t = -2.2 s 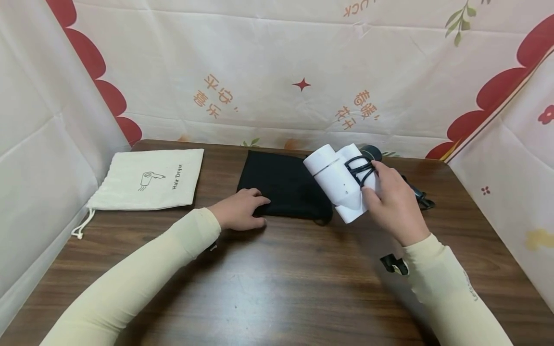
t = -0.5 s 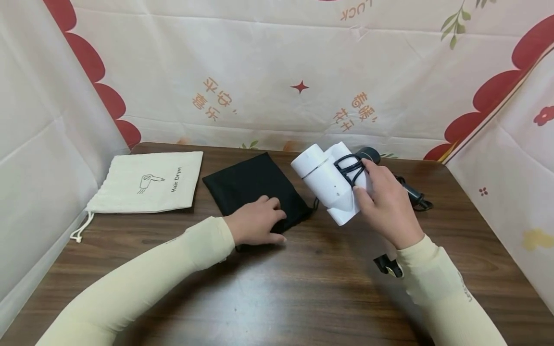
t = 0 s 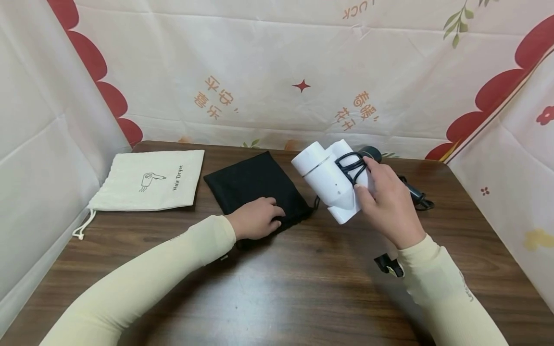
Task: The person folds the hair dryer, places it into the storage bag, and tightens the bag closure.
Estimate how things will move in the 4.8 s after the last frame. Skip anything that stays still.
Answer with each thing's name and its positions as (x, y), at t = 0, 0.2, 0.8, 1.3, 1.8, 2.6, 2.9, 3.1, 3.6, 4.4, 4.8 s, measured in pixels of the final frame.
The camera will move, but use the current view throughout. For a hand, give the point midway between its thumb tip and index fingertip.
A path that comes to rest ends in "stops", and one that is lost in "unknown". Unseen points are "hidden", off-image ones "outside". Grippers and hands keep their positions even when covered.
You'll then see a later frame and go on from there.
white folding hair dryer: (332, 180) (332, 180) (328, 191) (317, 208) (306, 222) (300, 225) (296, 225) (294, 224) (291, 223) (288, 223) (286, 220)
left hand: (291, 221) (288, 213) (286, 180) (284, 178) (285, 179) (291, 186) (292, 187) (292, 188) (295, 190) (297, 196) (296, 196)
right hand: (370, 172) (370, 172) (366, 183) (353, 198) (339, 210) (327, 212) (320, 211) (317, 211) (316, 210) (311, 212) (310, 210)

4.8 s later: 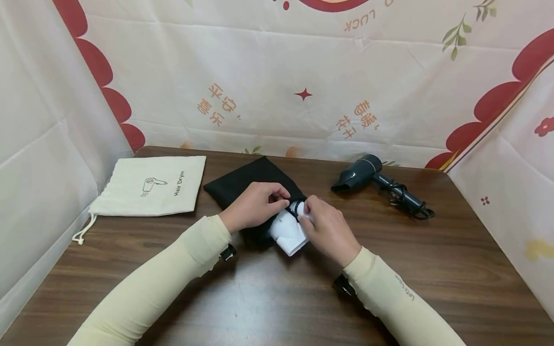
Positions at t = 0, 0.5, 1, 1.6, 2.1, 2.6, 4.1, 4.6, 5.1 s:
left hand: (297, 202) (298, 202) (297, 201) (295, 204) (300, 213) (297, 210) (298, 200) stops
right hand: (311, 216) (308, 211) (308, 214) (314, 216) (313, 221) (310, 221) (294, 203) (297, 210) (305, 221)

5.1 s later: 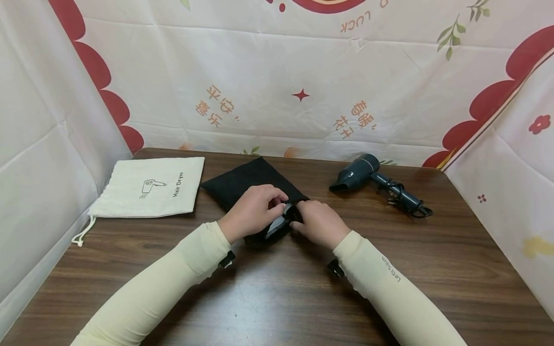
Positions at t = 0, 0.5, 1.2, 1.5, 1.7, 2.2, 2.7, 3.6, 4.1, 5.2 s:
black drawstring bag: (255, 198) (255, 198) (255, 198) (255, 198) (255, 198) (255, 198) (258, 199) (263, 198) (275, 199) (276, 201)
left hand: (294, 204) (295, 205) (294, 206) (294, 206) (295, 207) (289, 207) (260, 236) (257, 210) (260, 209) (237, 244)
right hand: (304, 221) (307, 221) (306, 219) (305, 217) (304, 216) (308, 216) (329, 205) (307, 216) (314, 230) (332, 239)

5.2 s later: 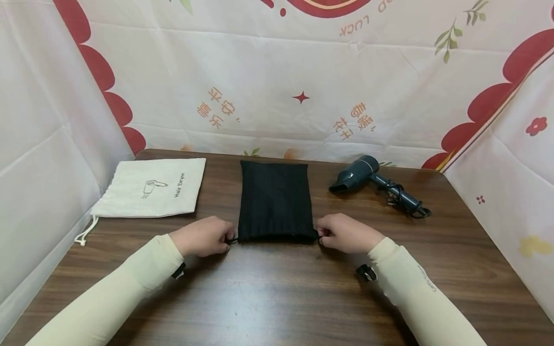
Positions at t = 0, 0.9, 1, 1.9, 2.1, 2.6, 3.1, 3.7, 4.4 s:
left hand: (238, 243) (220, 239) (219, 240) (222, 242) (222, 244) (221, 237) (216, 231) (204, 237) (198, 236)
right hand: (331, 239) (358, 230) (361, 232) (354, 230) (353, 226) (356, 230) (359, 232) (366, 236) (373, 235)

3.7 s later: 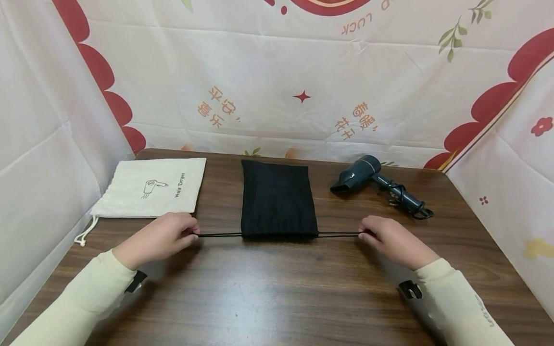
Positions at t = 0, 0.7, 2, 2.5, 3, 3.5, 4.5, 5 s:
left hand: (204, 238) (198, 237) (189, 238) (187, 236) (184, 234) (178, 233) (164, 232) (161, 233)
right hand: (367, 237) (375, 236) (379, 238) (381, 237) (385, 238) (393, 237) (404, 238) (407, 239)

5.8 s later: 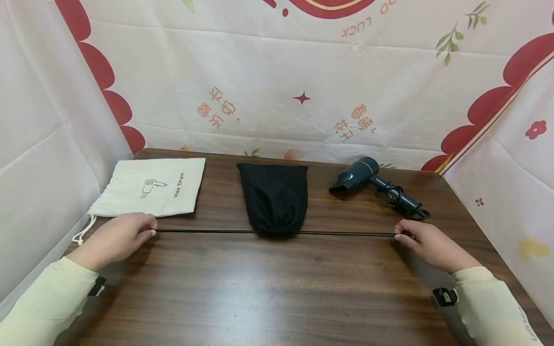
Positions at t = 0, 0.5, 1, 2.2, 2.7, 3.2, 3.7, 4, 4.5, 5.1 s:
left hand: (163, 235) (170, 231) (187, 233) (295, 210) (294, 214) (295, 214) (296, 212) (312, 198) (348, 175) (368, 171)
right hand: (403, 237) (400, 236) (388, 235) (381, 231) (392, 216) (406, 201) (411, 196) (412, 192) (411, 188) (405, 188)

